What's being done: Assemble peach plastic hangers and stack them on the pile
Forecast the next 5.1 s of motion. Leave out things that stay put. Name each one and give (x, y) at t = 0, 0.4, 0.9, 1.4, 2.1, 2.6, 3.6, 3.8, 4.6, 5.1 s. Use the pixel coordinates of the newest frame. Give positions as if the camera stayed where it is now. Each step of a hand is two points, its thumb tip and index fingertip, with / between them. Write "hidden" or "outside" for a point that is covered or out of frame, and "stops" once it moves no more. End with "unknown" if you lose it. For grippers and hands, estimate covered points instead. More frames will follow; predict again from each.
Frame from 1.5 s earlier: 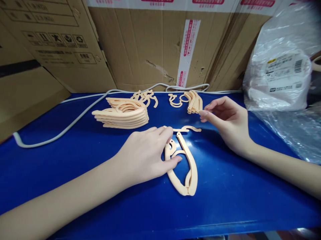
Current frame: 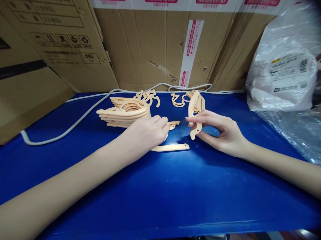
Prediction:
peach folding hanger: (166, 140) (165, 140) (166, 139) (172, 137) (174, 136) (175, 135) (177, 136) (177, 136) (179, 140) (181, 141)
curved peach hanger end piece: (193, 115) (212, 125) (201, 118) (196, 131) (198, 131) (196, 134) (195, 133) (195, 135) (197, 141) (200, 143)
left hand: (159, 128)/(160, 132) (166, 130)/(163, 131) (183, 153)/(179, 150) (185, 138)/(181, 139) (184, 138)/(181, 139) (183, 141)/(181, 144) (186, 141)/(181, 145) (186, 142)/(181, 146) (184, 144)/(181, 146) (186, 146)/(184, 147)
right hand: (200, 130)/(185, 122) (211, 119)/(202, 125) (205, 120)/(201, 131) (199, 131)/(196, 139) (194, 137)/(189, 134) (192, 139)/(187, 133) (193, 139)/(190, 134) (192, 140)/(190, 134) (191, 142)/(192, 137) (191, 144)/(196, 142)

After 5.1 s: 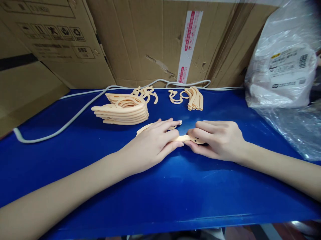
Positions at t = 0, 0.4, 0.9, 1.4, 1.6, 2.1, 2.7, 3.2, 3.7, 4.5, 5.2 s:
peach folding hanger: (177, 138) (172, 143) (173, 140) (173, 139) (173, 138) (172, 140) (170, 144) (170, 143) (170, 141) (167, 142) (183, 142)
curved peach hanger end piece: (196, 139) (206, 155) (196, 135) (195, 133) (190, 131) (183, 139) (178, 148) (179, 148) (178, 144) (174, 140) hidden
left hand: (182, 143)/(180, 143) (176, 140)/(182, 126) (171, 134)/(177, 120) (174, 132)/(177, 121) (173, 131)/(177, 122) (172, 132)/(178, 127) (170, 135)/(174, 131) (170, 136)/(174, 130) (170, 138)/(175, 133) (159, 129)/(175, 131) (175, 150)/(180, 126)
right hand: (187, 141)/(192, 139) (191, 172)/(197, 152) (190, 158)/(188, 140) (188, 157)/(184, 129) (186, 153)/(185, 126) (185, 154)/(183, 138) (188, 160)/(177, 149) (189, 154)/(177, 148) (187, 148)/(177, 145) (185, 139)/(176, 134) (189, 132)/(183, 132)

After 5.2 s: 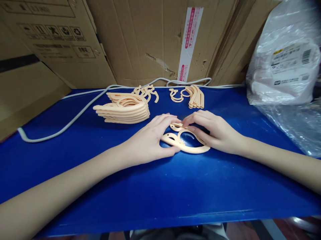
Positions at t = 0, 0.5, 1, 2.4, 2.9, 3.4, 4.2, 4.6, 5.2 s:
peach folding hanger: (185, 139) (185, 135) (183, 126) (186, 122) (133, 80) (120, 93) (121, 96) stops
left hand: (177, 147)/(181, 124) (181, 150)/(181, 123) (179, 148)/(178, 113) (182, 139)/(183, 106) (130, 93)/(131, 61) (114, 100)/(120, 80) (116, 104)/(123, 83) (115, 108)/(122, 81) (112, 109)/(119, 82)
right hand: (190, 129)/(184, 130) (192, 117)/(189, 121) (193, 118)/(196, 128) (209, 97)/(196, 121) (187, 130)/(177, 128) (186, 132)/(177, 129) stops

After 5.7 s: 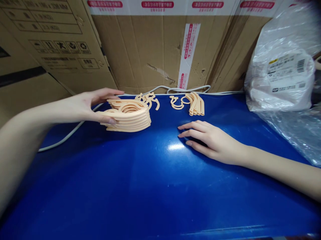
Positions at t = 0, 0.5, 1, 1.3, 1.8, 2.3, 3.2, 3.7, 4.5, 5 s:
left hand: (118, 119)/(123, 93) (111, 120)/(117, 92) (109, 120)/(116, 93) (109, 121)/(116, 94) (108, 121)/(116, 93) (111, 119)/(115, 91) (111, 118)/(114, 86) (170, 149)/(183, 141) (110, 130)/(106, 95) (116, 127)/(113, 102)

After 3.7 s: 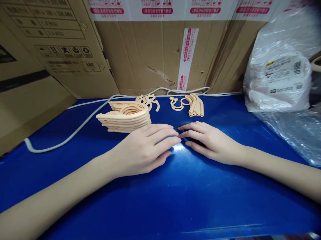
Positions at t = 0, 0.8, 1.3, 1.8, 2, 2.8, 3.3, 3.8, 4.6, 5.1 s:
left hand: (169, 149)/(181, 141) (111, 131)/(107, 97) (117, 128)/(114, 104) (118, 128)/(115, 107) (117, 128)/(112, 100) (109, 128)/(109, 101) (107, 126)/(106, 98) (109, 124)/(106, 96) (111, 128)/(110, 102) (113, 129)/(108, 96)

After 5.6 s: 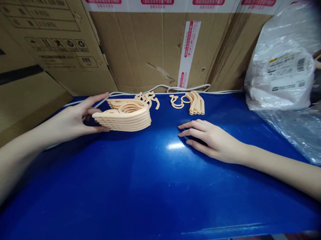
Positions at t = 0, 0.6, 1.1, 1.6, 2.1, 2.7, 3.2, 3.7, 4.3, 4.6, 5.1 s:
pair of peach hanger arms: (201, 101) (201, 101) (201, 101) (201, 101) (201, 101) (201, 101) (202, 100) (202, 99) (189, 132) (185, 147) (183, 153)
left hand: (114, 128)/(108, 94) (112, 129)/(108, 95) (110, 128)/(106, 94) (142, 133)/(142, 121) (179, 146)/(181, 128) (178, 146)/(179, 127) (177, 147)/(179, 129) (177, 148)/(178, 130) (181, 147)/(177, 123) (178, 147)/(168, 141) (175, 158)/(166, 155)
right hand: (189, 144)/(179, 139) (189, 143)/(180, 139) (188, 143)/(179, 139) (189, 143)/(180, 138) (191, 137)/(183, 130) (192, 121)/(186, 113) (191, 97)/(201, 90) (195, 96)/(199, 91) (196, 137)/(191, 132) (190, 150)/(186, 144) (193, 158)/(189, 152)

